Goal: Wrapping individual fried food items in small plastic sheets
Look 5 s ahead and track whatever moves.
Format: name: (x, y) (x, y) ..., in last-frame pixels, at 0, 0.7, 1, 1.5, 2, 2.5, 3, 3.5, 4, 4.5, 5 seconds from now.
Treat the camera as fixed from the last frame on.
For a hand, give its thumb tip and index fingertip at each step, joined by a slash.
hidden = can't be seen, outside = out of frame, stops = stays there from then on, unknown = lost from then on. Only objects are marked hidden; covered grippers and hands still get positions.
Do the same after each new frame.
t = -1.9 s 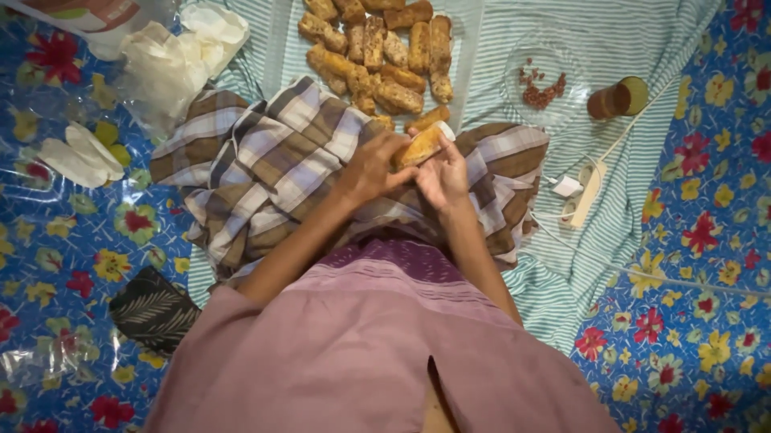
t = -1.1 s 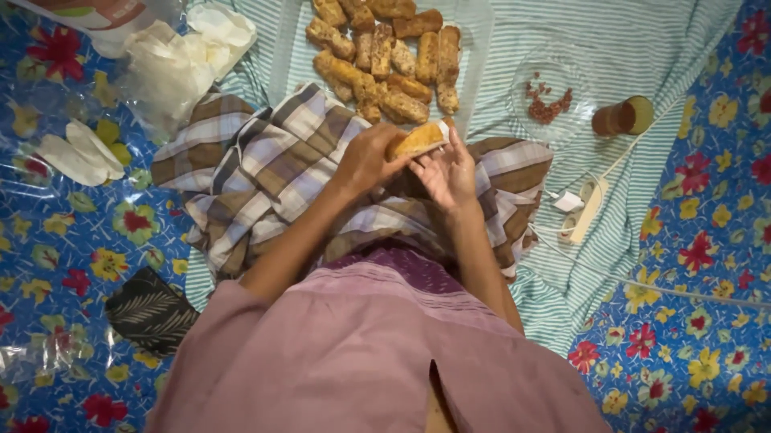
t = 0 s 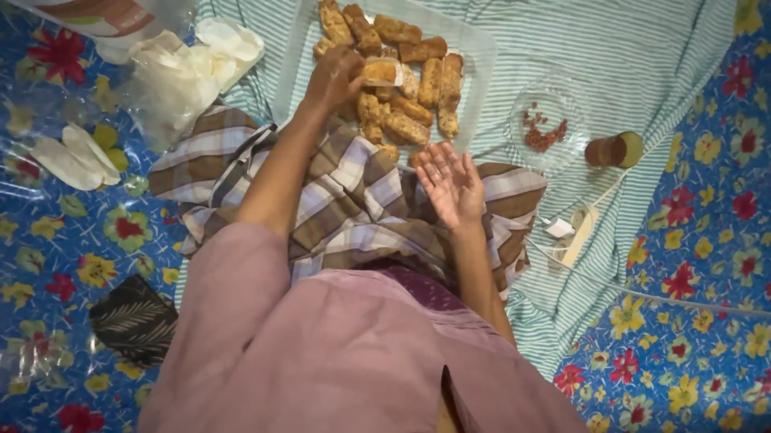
empty white paper liner: hidden hidden hidden hidden hidden hidden hidden hidden (225, 8) (378, 150) (410, 165)
left hand: (363, 77)/(361, 63) (462, 175)/(480, 134) (408, 77)/(442, 85) (425, 106)/(414, 83) (455, 129)/(461, 83) (407, 76)/(430, 95) (385, 59)/(393, 38) (240, 34)/(248, 29) outside (376, 132)/(374, 133) (397, 174)/(394, 154)
right hand: (466, 153)/(445, 146) (466, 116)/(425, 109) (423, 110)/(425, 70) (476, 114)/(435, 85) (458, 108)/(460, 77) (420, 113)/(430, 71) (502, 106)/(426, 67) (501, 134)/(458, 119) (479, 149)/(445, 137) (417, 157)/(408, 139) (432, 153)/(423, 136)

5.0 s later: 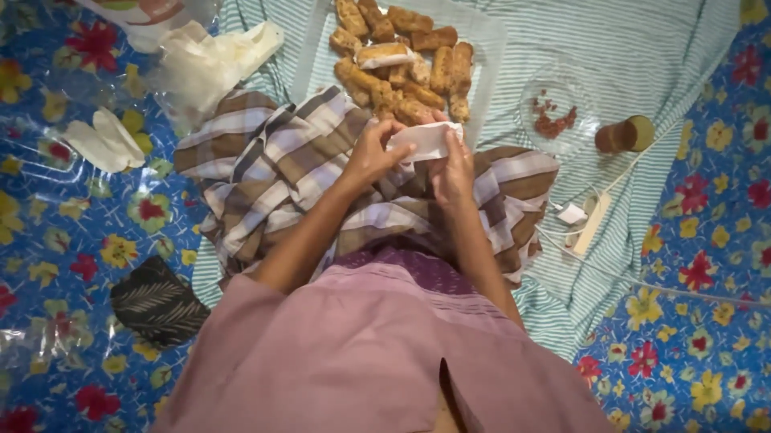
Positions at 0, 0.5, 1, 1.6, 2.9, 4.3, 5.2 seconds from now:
empty white paper liner: (425, 141) (430, 143) (435, 139) (454, 146) (443, 128) (451, 123) (451, 123)
left hand: (413, 149)/(410, 131) (419, 162)/(412, 142) (422, 160)/(414, 142) (386, 75)/(377, 44) (332, 30)/(329, 28) outside (223, 16)/(228, 18)
right hand: (447, 127)/(438, 113) (453, 125)/(457, 114) (473, 130)/(456, 110) (481, 127)/(465, 118) (456, 144)/(469, 117) (478, 144)/(476, 136) (481, 142)/(480, 135)

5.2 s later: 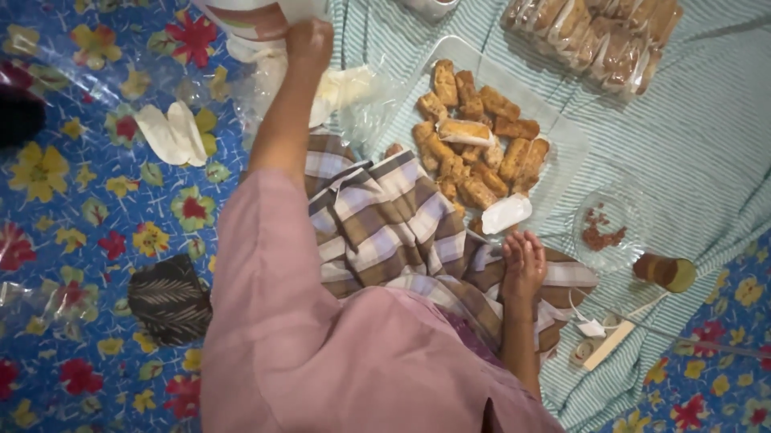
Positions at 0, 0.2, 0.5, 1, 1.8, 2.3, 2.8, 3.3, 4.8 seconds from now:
small clear plastic wrapper: hidden hidden hidden (403, 116) (454, 214) (457, 233) (453, 238) (496, 260) (525, 248)
left hand: (315, 37)/(319, 40) (310, 26)/(308, 29) (298, 18)/(295, 25) (379, 106)/(376, 94) (436, 206)/(430, 174) (443, 227)/(441, 181) (433, 214)/(427, 203) (470, 247)/(467, 232) (497, 263)/(504, 261)
right hand: (530, 243)/(529, 234) (529, 244)/(530, 235) (528, 244)/(529, 234) (503, 227)/(503, 212) (495, 223)/(501, 230) (489, 243)/(507, 229) (474, 263)/(480, 236) (548, 270)/(517, 231) (531, 242)/(535, 207)

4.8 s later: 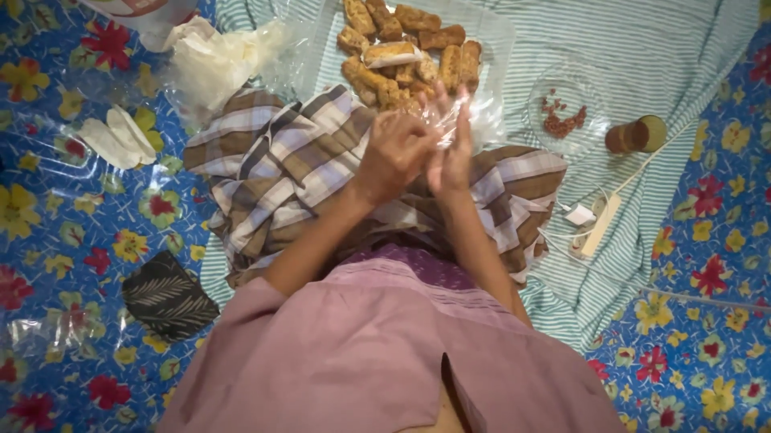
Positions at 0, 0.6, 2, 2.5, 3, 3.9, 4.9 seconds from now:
fried snack in white paper liner: (392, 54) (392, 54) (392, 54) (392, 54) (392, 54) (399, 60) (427, 143)
small clear plastic wrapper: (460, 123) (458, 132) (432, 124) (463, 124) (472, 133) (499, 136) (504, 120)
left hand: (436, 144)/(441, 138) (409, 131)/(401, 125) (417, 152)/(413, 145) (434, 170)/(436, 164) (430, 165)/(433, 148) (391, 78)/(389, 38) (423, 164)/(418, 130)
right hand: (465, 115)/(464, 84) (489, 112)/(483, 78) (488, 123)/(451, 116) (473, 112)/(452, 99) (491, 116)/(472, 99) (518, 123)/(500, 111) (530, 107)/(511, 85)

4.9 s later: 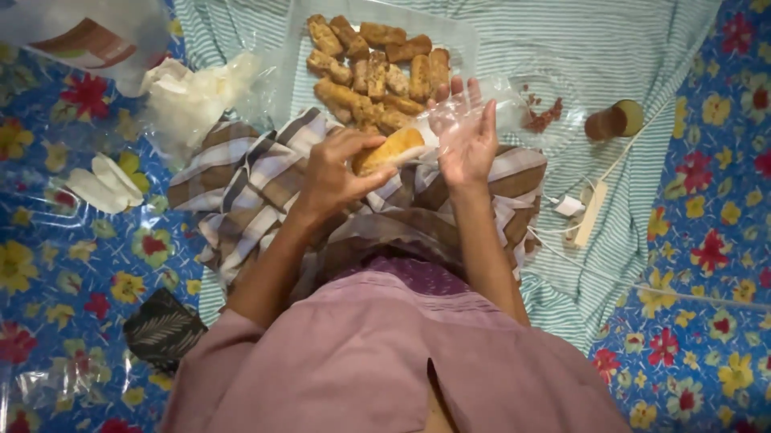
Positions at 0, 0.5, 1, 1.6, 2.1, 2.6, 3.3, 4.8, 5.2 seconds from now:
fried snack in white paper liner: (393, 149) (408, 148) (421, 138) (424, 132) (432, 118) (417, 108) (421, 109) (376, 161) (373, 161)
small clear plastic wrapper: (470, 117) (463, 121) (462, 123) (459, 118) (446, 118) (429, 110) (421, 122) (389, 160) (387, 161)
left hand: (392, 170)/(382, 137) (408, 168)/(397, 142) (425, 158)/(412, 137) (402, 159)/(397, 142) (409, 149)/(390, 120) (397, 146)/(392, 134) (403, 148)/(403, 146) (366, 135)/(363, 135) (358, 139)/(354, 143)
right hand: (493, 102)/(471, 82) (475, 114)/(448, 87) (444, 122)/(438, 94) (441, 119)/(432, 93) (421, 132)/(413, 117) (405, 137)/(398, 97) (412, 127)/(404, 108) (405, 181)/(399, 150) (403, 146)/(415, 158)

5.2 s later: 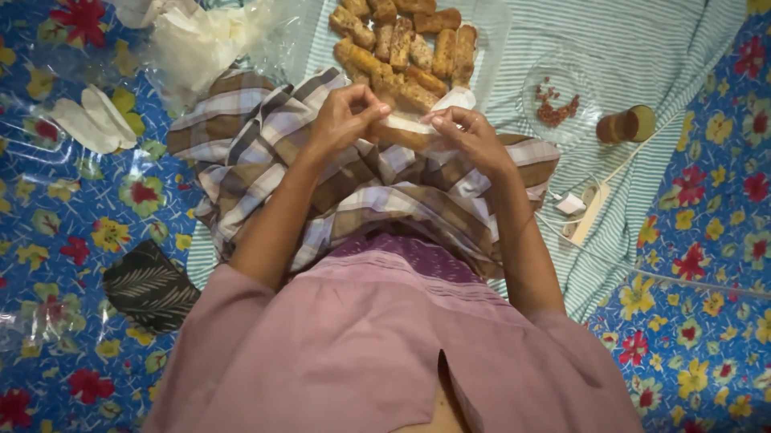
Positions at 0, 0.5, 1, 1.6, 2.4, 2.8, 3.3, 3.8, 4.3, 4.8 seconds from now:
fried snack in white paper liner: (405, 130) (412, 137) (411, 141) (412, 138) (412, 103) (467, 98) (488, 97) (478, 98) stops
small clear plastic wrapper: (414, 132) (419, 139) (419, 143) (420, 141) (409, 113) (457, 105) (471, 103) stops
left hand: (390, 105)/(383, 109) (390, 116)/(381, 122) (376, 133)/(388, 119) (408, 151)/(410, 119) (417, 131)/(406, 110) (439, 113)/(426, 100) (420, 118)/(418, 118) (431, 113)/(433, 102) (428, 131)/(422, 125) (431, 129)/(418, 116)
right hand: (434, 119)/(443, 133) (437, 127)/(445, 139) (437, 135)/(455, 144) (439, 137)/(450, 143) (411, 140)/(405, 113) (470, 90)/(457, 90) (499, 89)/(487, 81) (488, 92)/(476, 82) (498, 91)/(486, 82) (475, 97)/(477, 86)

